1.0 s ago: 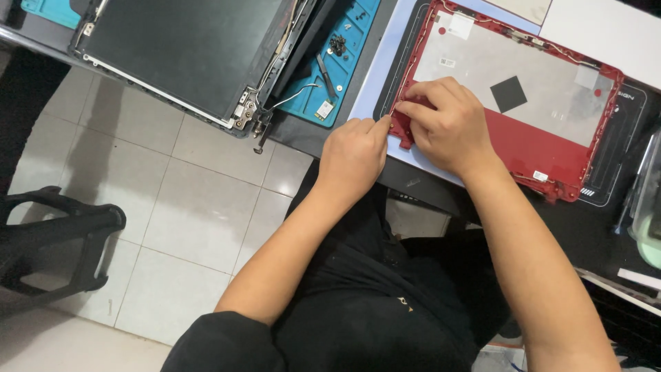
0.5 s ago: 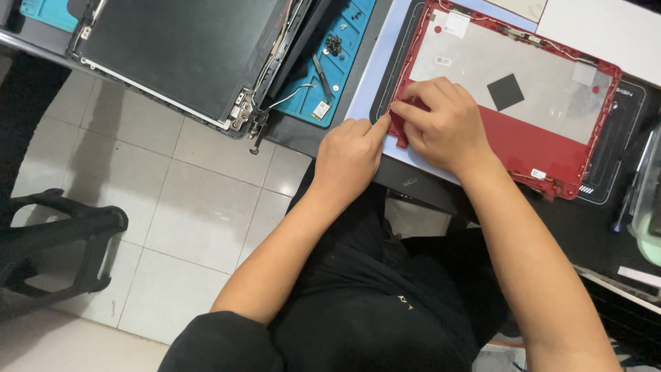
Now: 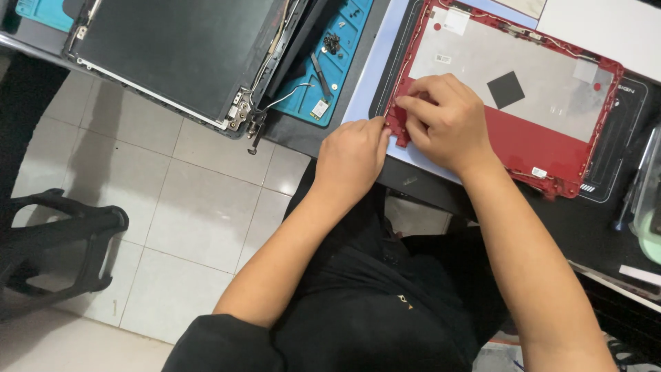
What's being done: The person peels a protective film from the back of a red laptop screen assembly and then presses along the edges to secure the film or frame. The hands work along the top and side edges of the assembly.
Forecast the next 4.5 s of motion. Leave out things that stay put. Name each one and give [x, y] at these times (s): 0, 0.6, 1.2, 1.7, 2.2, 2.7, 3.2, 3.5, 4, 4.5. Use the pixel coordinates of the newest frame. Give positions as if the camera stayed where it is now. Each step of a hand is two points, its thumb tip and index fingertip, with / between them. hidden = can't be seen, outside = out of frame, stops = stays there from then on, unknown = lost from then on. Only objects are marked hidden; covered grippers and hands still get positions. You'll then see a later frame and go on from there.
left hand: [387, 132]/[381, 125] [387, 122]/[376, 126] [384, 125]/[375, 123] [381, 122]/[378, 122] [386, 114]/[382, 116] [384, 120]/[381, 123] [387, 122]/[384, 122] [389, 124]/[389, 115] [378, 129]/[382, 115] [385, 131]/[388, 115]

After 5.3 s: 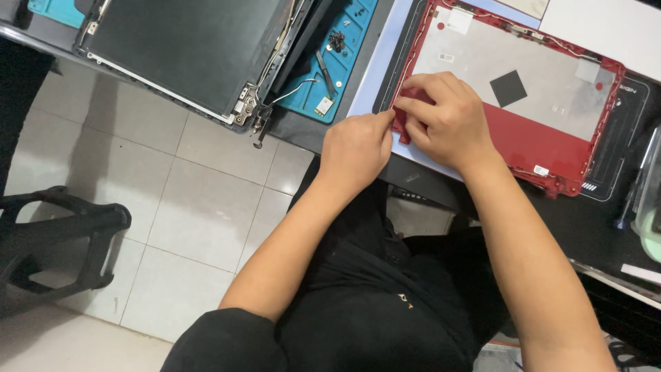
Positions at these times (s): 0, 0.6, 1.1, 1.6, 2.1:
thin white antenna cable: [393, 110] [389, 118] [387, 124] [391, 125] [390, 129]
left hand: [389, 126]/[392, 114] [395, 137]/[394, 125] [390, 137]/[380, 123] [392, 131]/[388, 132] [388, 144]/[388, 129]

